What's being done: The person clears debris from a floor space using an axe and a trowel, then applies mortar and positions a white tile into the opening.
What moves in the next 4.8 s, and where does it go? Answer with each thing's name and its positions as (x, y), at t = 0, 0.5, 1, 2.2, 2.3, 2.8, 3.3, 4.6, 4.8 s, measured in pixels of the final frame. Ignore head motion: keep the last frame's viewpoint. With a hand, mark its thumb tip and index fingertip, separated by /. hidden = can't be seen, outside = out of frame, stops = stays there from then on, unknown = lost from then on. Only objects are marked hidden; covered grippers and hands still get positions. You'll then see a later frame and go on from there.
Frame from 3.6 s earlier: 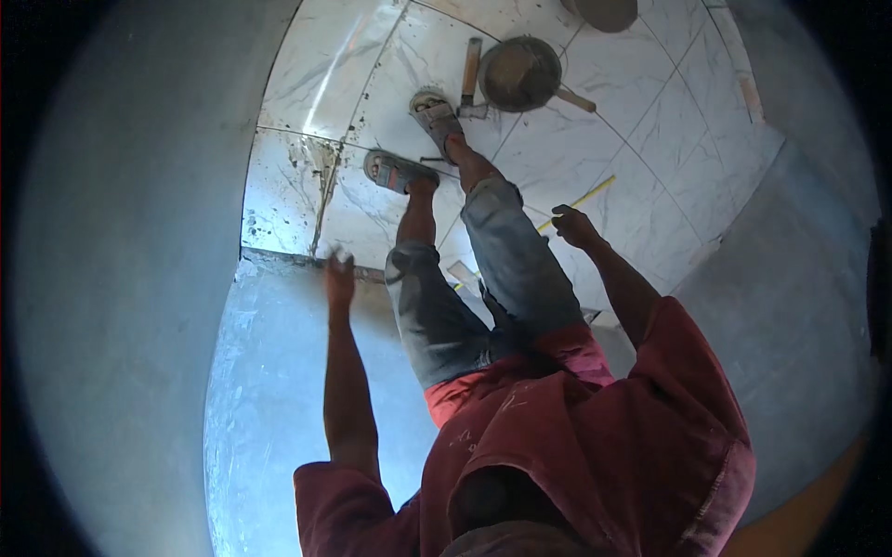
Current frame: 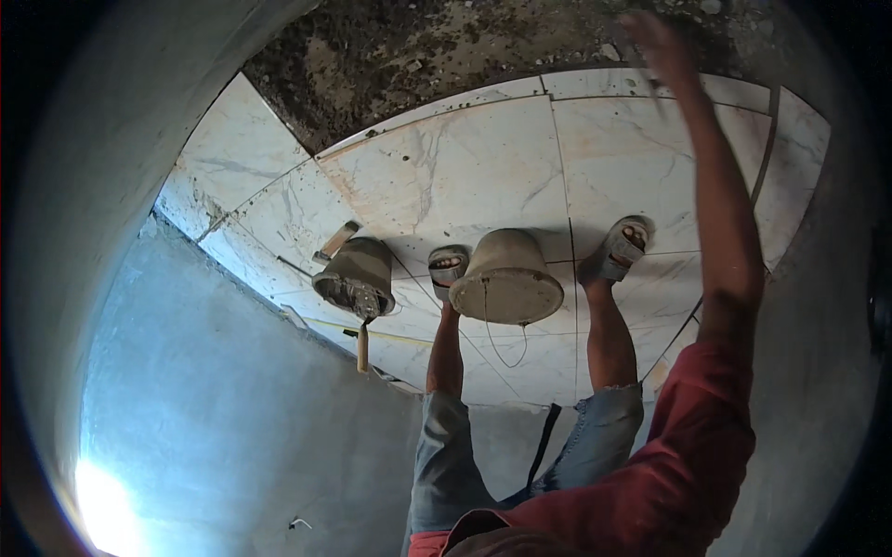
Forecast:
mortar-stained bucket with wire handle: (506, 278) (506, 278) (506, 278) (511, 282) (509, 285) (463, 377) (346, 192) (316, 95) (324, 86)
long flat plastering float: (641, 58) (658, 80) (602, 194) (659, 200) stops
right hand: (627, 24)/(620, 11) (646, 34)/(642, 32) (609, 207)/(634, 197) (497, 341)/(511, 341) (496, 341)/(511, 342) (453, 498)/(467, 493) (333, 216)/(344, 174) (354, 39)/(372, 35) (358, 42)/(385, 32)

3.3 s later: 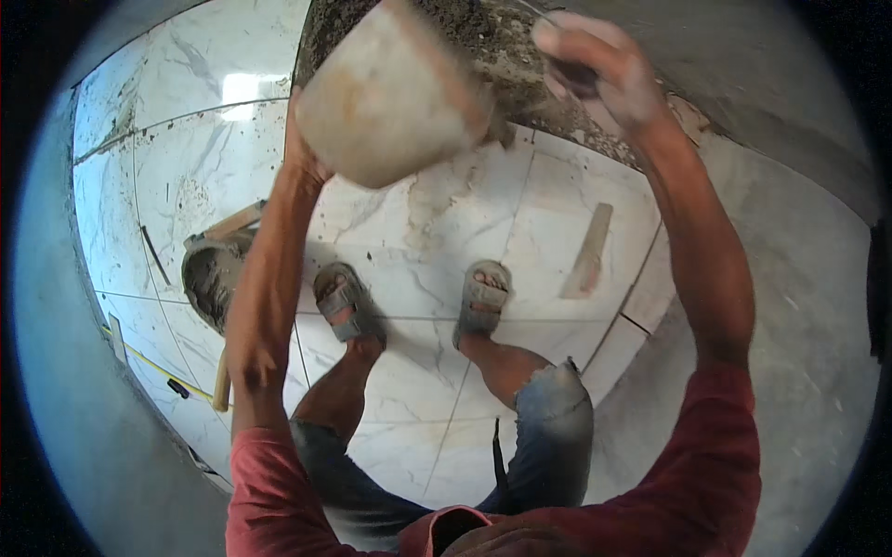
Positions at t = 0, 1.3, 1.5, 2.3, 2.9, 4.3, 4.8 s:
mortar-stained bucket with wire handle: (393, 97) (391, 30) (385, 35) (574, 168) (714, 210) (547, 80) (519, 41)
left hand: (299, 83)/(350, 78) (301, 14)/(304, 7) (297, 29)/(311, 20) (504, 177)/(518, 157) (575, 132)/(529, 31) (492, 84)/(485, 26) (457, 23)/outside
right hand: (554, 44)/(534, 43) (457, 18)/(457, 29) (453, 23)/(459, 36) (534, 238)/(540, 242) (739, 253)/(755, 242) (593, 257)/(616, 255) (600, 243)/(607, 244)

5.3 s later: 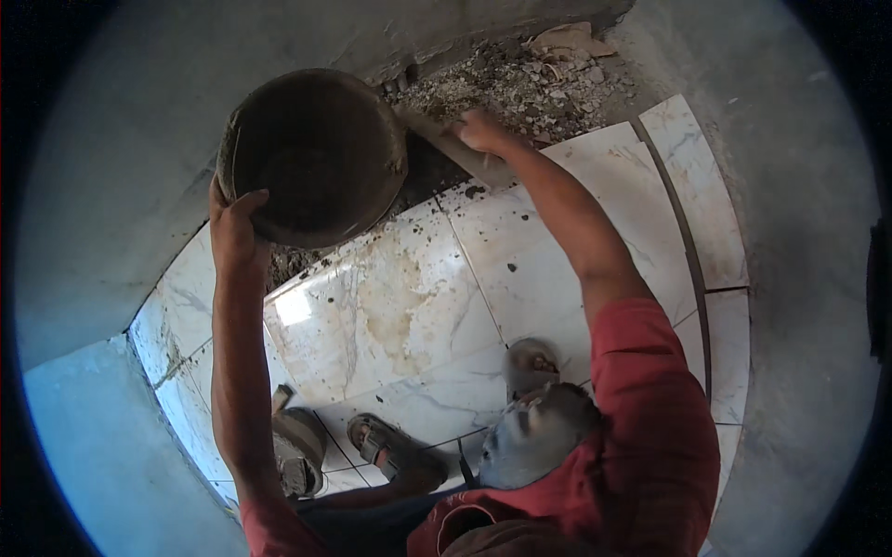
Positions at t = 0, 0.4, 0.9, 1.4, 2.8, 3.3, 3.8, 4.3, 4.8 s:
mortar-stained bucket with wire handle: (314, 159) (366, 118) (392, 119) (423, 116) stops
long flat plastering float: (454, 145) (524, 111) (644, 96) (585, 113) (653, 104) (636, 81) (616, 89) (607, 83) (633, 88)
left hand: (262, 188)/(242, 149) (313, 113)/(299, 83) (365, 84)/(361, 74) (404, 70)/(397, 64) (403, 71)/(398, 65) (405, 72)/(399, 65) (406, 74)/(397, 66) stops
right hand: (447, 125)/(458, 124) (526, 92)/(534, 102) (621, 93)/(634, 92) (553, 112)/(566, 115) (641, 94)/(646, 96) (620, 78)/(628, 74) (588, 88)/(598, 93) (575, 83)/(585, 91) (612, 79)/(614, 75)

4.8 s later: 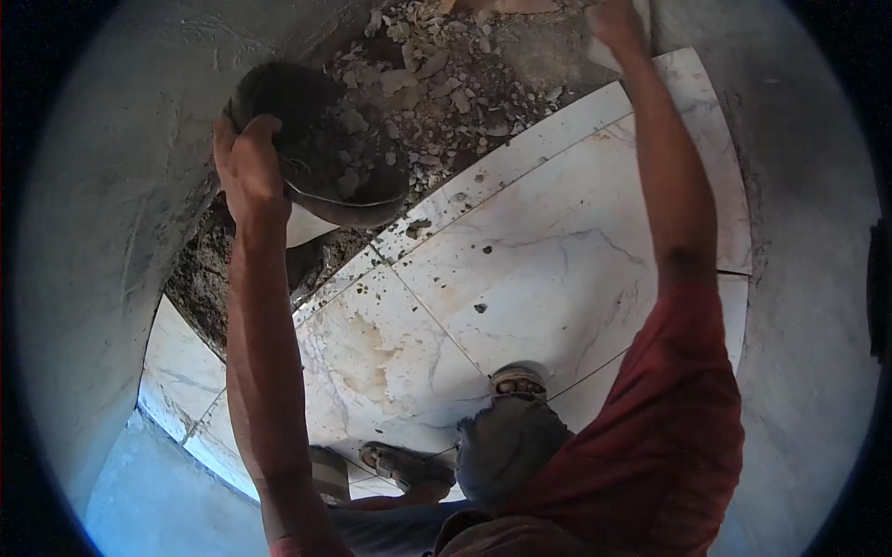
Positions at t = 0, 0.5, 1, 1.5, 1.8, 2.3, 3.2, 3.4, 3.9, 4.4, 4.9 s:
long flat plastering float: (620, 28) (545, 59) (568, 55) (496, 122) (550, 120) (543, 45) (454, 18) (437, 38) (499, 94) (528, 90) (619, 121)
left hand: (268, 120)/(256, 103) (273, 115)/(263, 99) (269, 105)/(256, 98) (271, 104)/(252, 94) (272, 101)/(254, 93) (273, 98)/(258, 92) (275, 101)/(256, 95) (274, 101)/(261, 91) (274, 98)/(259, 88) (272, 101)/(261, 89) (275, 95)/(262, 90)
right hand: (589, 15)/(592, 8) (509, 77)/(517, 75) (508, 60)/(516, 58) (462, 144)/(469, 129) (534, 143)/(539, 137) (489, 63)/(484, 61) (445, 41)/(444, 25) (456, 68)/(436, 56) (459, 127)/(464, 118) (516, 130)/(519, 119) (615, 115)/(625, 114)

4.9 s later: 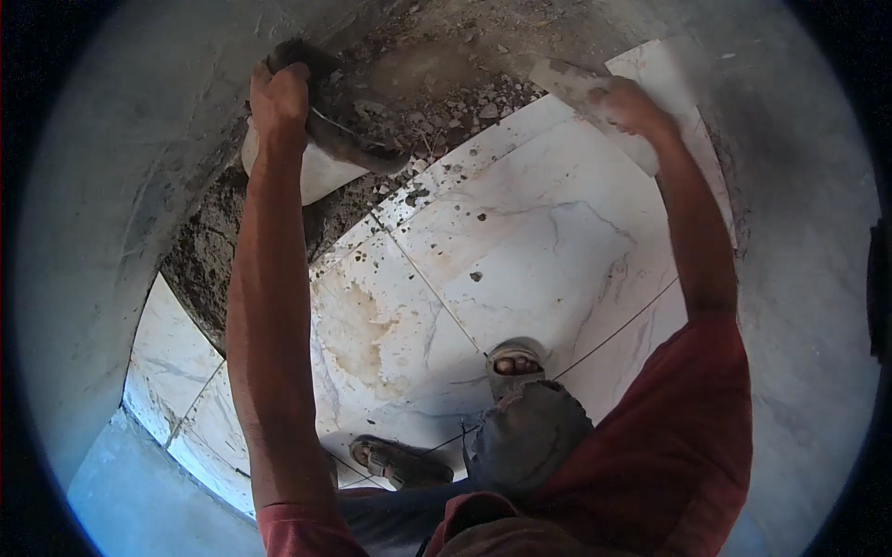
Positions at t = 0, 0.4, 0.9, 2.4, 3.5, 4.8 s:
mortar-stained bucket with wire handle: (325, 123) (326, 124) (325, 126) (332, 128) (561, 148) (630, 234)
long flat plastering float: (596, 106) (620, 63) (596, 55) (493, 26) (683, 280) (423, 135)
left hand: (299, 68)/(285, 66) (297, 71)/(282, 66) (301, 78)/(279, 69) (300, 69)/(294, 59) (494, 164)/(478, 126) (445, 311)/(427, 270)
right hand: (592, 100)/(602, 100) (632, 55)/(634, 41) (604, 49)/(606, 33) (443, 33)/(451, 19) (693, 305)/(685, 294) (457, 151)/(451, 134)

